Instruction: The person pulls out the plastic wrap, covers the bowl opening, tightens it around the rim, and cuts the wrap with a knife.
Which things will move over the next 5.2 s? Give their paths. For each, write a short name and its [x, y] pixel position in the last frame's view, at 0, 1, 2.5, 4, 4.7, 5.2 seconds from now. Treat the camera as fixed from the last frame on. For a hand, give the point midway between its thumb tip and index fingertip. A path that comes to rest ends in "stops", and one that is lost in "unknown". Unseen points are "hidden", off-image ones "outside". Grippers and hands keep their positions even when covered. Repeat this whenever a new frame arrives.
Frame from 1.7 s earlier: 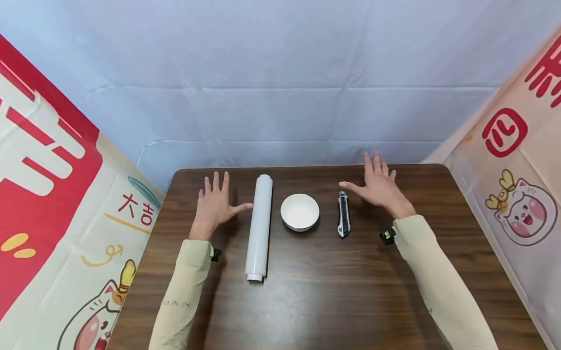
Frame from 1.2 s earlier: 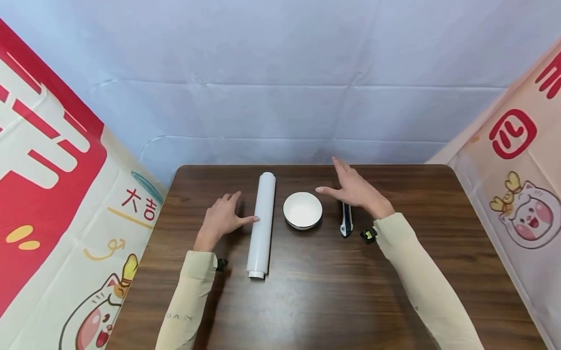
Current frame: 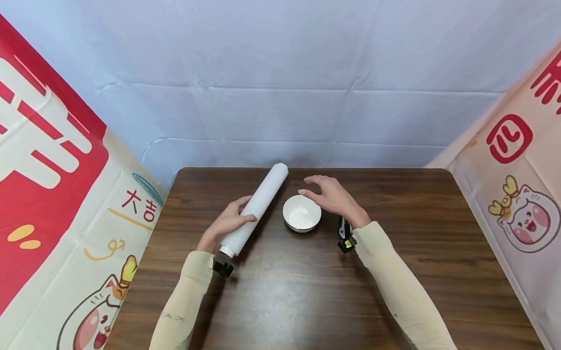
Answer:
white plastic wrap roll: [256, 207] [290, 198] [307, 181] [310, 185] stops
black and silver utility knife: [343, 223] [343, 223] [343, 223] [345, 213] [379, 226] [390, 230]
left hand: [262, 206] [260, 195] [273, 176] [280, 186] [275, 188] [273, 186]
right hand: [308, 186] [340, 167] [359, 175] [349, 208] [385, 220] [395, 225]

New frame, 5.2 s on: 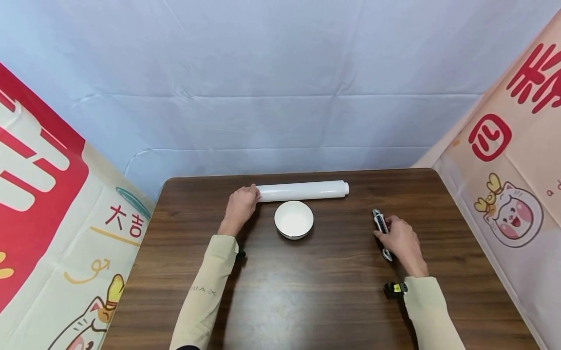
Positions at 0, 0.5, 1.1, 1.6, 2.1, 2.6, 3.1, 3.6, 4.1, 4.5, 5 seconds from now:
left hand: [264, 193] [267, 195] [267, 198] [266, 199] [267, 194] [263, 187] [263, 182] [268, 182] [272, 188] [273, 184] [274, 181]
right hand: [387, 226] [352, 195] [346, 194] [344, 192] [344, 191] [339, 184] [340, 178] [339, 178] [339, 179] [338, 177] [338, 174]

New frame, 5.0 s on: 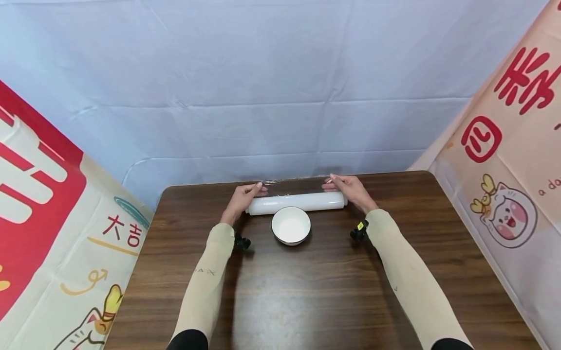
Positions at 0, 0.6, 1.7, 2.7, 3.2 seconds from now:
left hand: [271, 188] [271, 179] [269, 161] [263, 140] [259, 129]
right hand: [334, 179] [335, 174] [337, 158] [335, 134] [336, 124]

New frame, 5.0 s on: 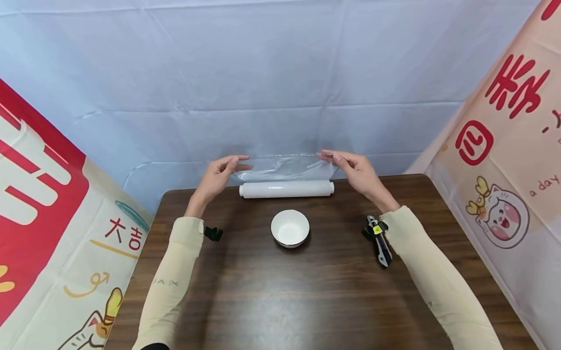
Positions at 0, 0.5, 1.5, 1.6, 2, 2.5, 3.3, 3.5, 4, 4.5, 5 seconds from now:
left hand: [251, 159] [249, 172] [251, 195] [251, 197] [253, 206] [252, 216] [253, 236] [254, 239] [257, 247] [262, 256] [265, 253]
right hand: [332, 154] [332, 173] [334, 192] [334, 194] [338, 202] [337, 213] [335, 230] [335, 234] [336, 241] [332, 249] [329, 249]

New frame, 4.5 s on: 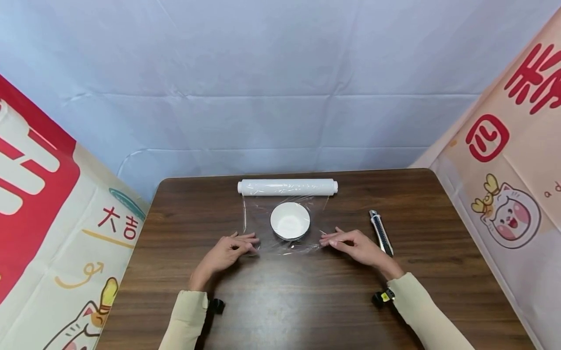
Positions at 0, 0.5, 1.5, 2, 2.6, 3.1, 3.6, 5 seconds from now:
left hand: [261, 248] [264, 246] [277, 220] [273, 216] [278, 221] [278, 223] [269, 219] [276, 215]
right hand: [333, 243] [330, 244] [320, 214] [317, 214] [315, 215] [313, 217] [324, 213] [311, 214]

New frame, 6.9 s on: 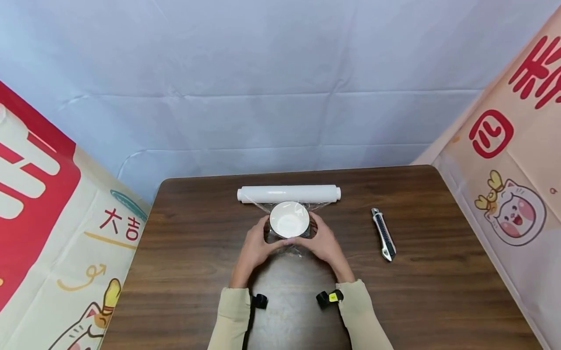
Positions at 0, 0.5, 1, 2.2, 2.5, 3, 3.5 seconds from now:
left hand: [286, 226] [284, 227] [282, 228] [279, 232] [276, 230] [268, 220] [272, 224]
right hand: [305, 222] [308, 227] [313, 224] [315, 225] [317, 221] [322, 215] [320, 222]

